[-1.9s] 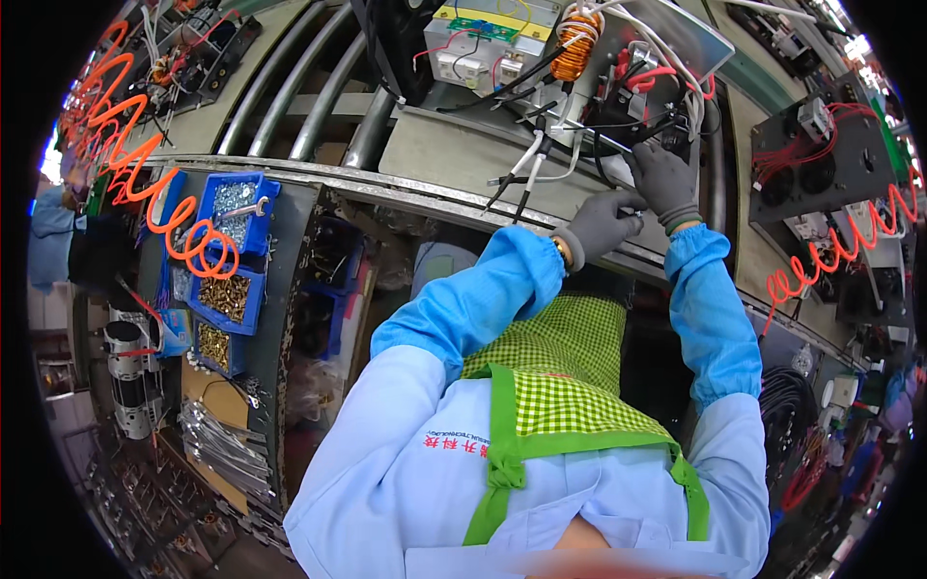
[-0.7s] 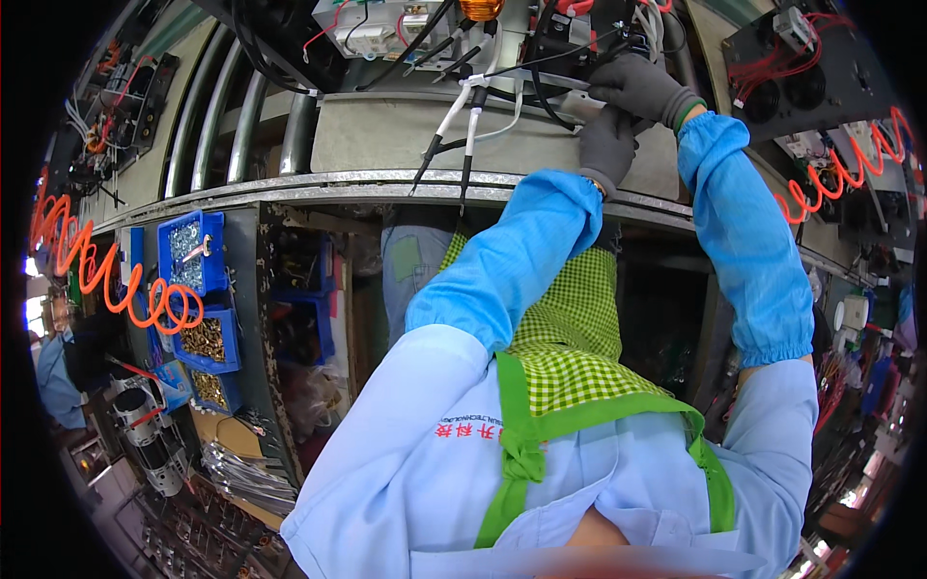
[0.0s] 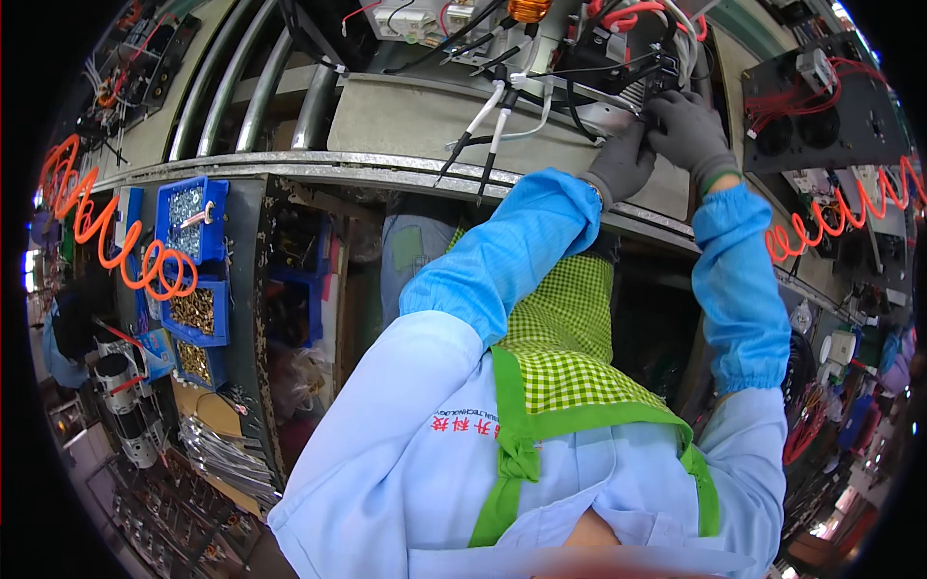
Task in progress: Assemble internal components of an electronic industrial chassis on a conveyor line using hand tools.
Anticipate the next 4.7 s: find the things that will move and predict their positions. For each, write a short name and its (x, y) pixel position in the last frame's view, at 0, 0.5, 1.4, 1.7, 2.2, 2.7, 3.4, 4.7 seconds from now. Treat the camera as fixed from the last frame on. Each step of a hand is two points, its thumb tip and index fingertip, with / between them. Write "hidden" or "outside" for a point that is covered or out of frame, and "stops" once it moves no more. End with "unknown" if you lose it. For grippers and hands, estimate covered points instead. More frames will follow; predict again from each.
long thin silvery rod: (587, 93) (570, 107) (591, 110) (589, 107) (598, 111) (569, 108) hidden hidden
left hand: (652, 150)/(651, 127) (657, 153)/(649, 137) (655, 153)/(651, 144) (657, 152)/(653, 142) (654, 152)/(653, 142) (654, 155)/(644, 129) (183, 348)/(175, 344) (143, 307)/(143, 280)
right hand: (650, 135)/(647, 110) (662, 131)/(659, 116) (663, 133)/(660, 117) (658, 137)/(657, 117) (664, 132)/(660, 112) (655, 122)/(656, 98) (665, 124)/(665, 103) (745, 311)/(746, 288)

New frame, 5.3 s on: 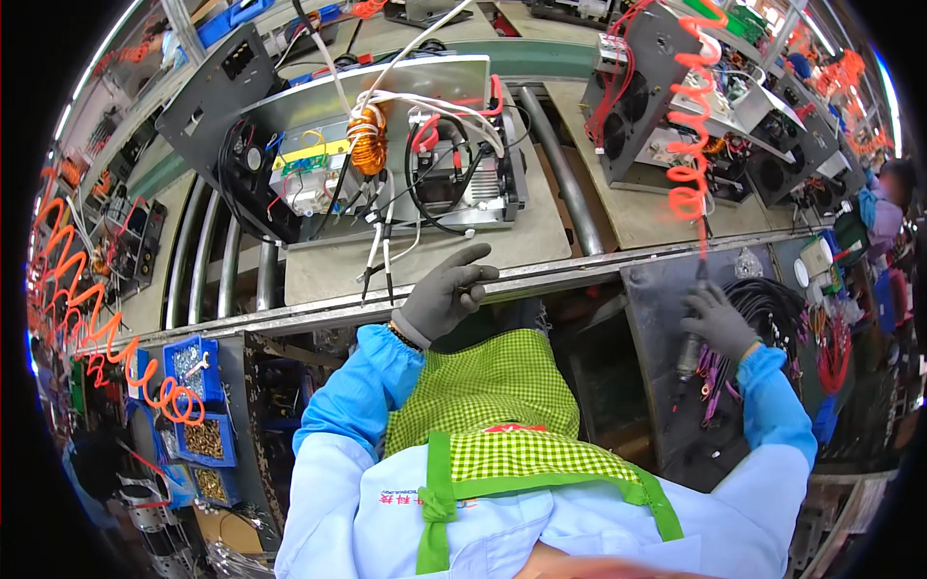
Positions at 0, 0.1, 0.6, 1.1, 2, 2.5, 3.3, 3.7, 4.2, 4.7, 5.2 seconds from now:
grey pneumatic screwdriver: (692, 345) (712, 339) (533, 295) (439, 352) (408, 331) (392, 306) (386, 297) (376, 296) (367, 299) (402, 329) (402, 335)
black cable with metal terminal block: (336, 210) (336, 210) (336, 210) (336, 210) (336, 210) (336, 207) (332, 211) (325, 215) (314, 220) stops
left hand: (471, 267)/(486, 254) (453, 265)/(470, 258) (396, 240)/(420, 247) (335, 282)/(353, 284) (363, 233)/(360, 217) (363, 209)/(354, 215) (351, 213)/(345, 220) (341, 216)/(347, 222) (357, 257)/(356, 248) (339, 232)/(351, 234) (338, 235)/(356, 245)
right hand: (703, 335)/(689, 327) (726, 319)/(719, 308) (558, 330)/(564, 289) (452, 372)/(451, 369) (414, 336)/(405, 352) (389, 316)/(386, 326) (382, 306)/(378, 317) (371, 302)/(369, 315) (362, 300)/(359, 312) (400, 355)/(402, 345) (408, 357)/(402, 359)

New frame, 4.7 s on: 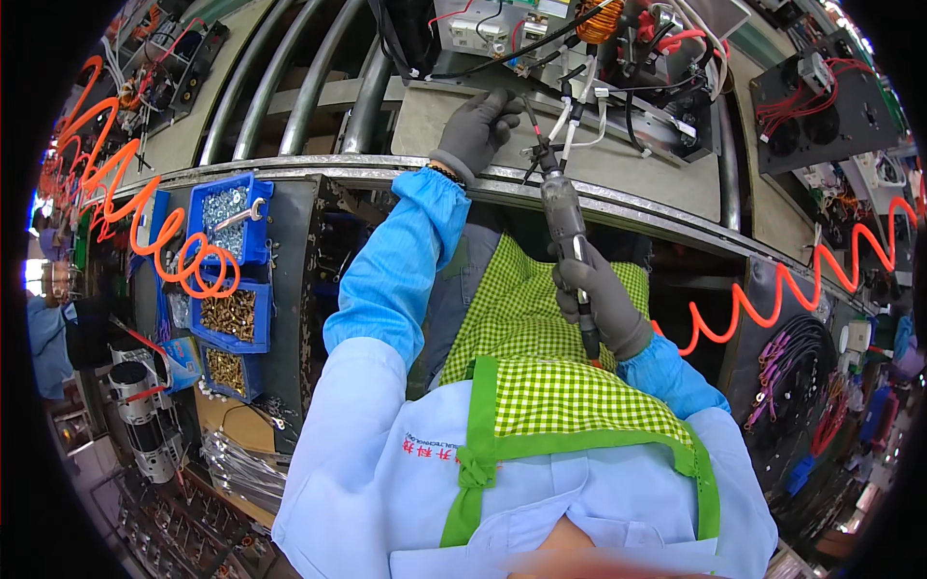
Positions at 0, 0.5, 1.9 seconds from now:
grey pneumatic screwdriver: (568, 234) (567, 242) (524, 180)
left hand: (500, 89)/(509, 97) (503, 92)/(519, 111) (491, 94)/(472, 85)
right hand: (567, 267)/(553, 250) (576, 273)/(553, 268) (516, 188)/(505, 197)

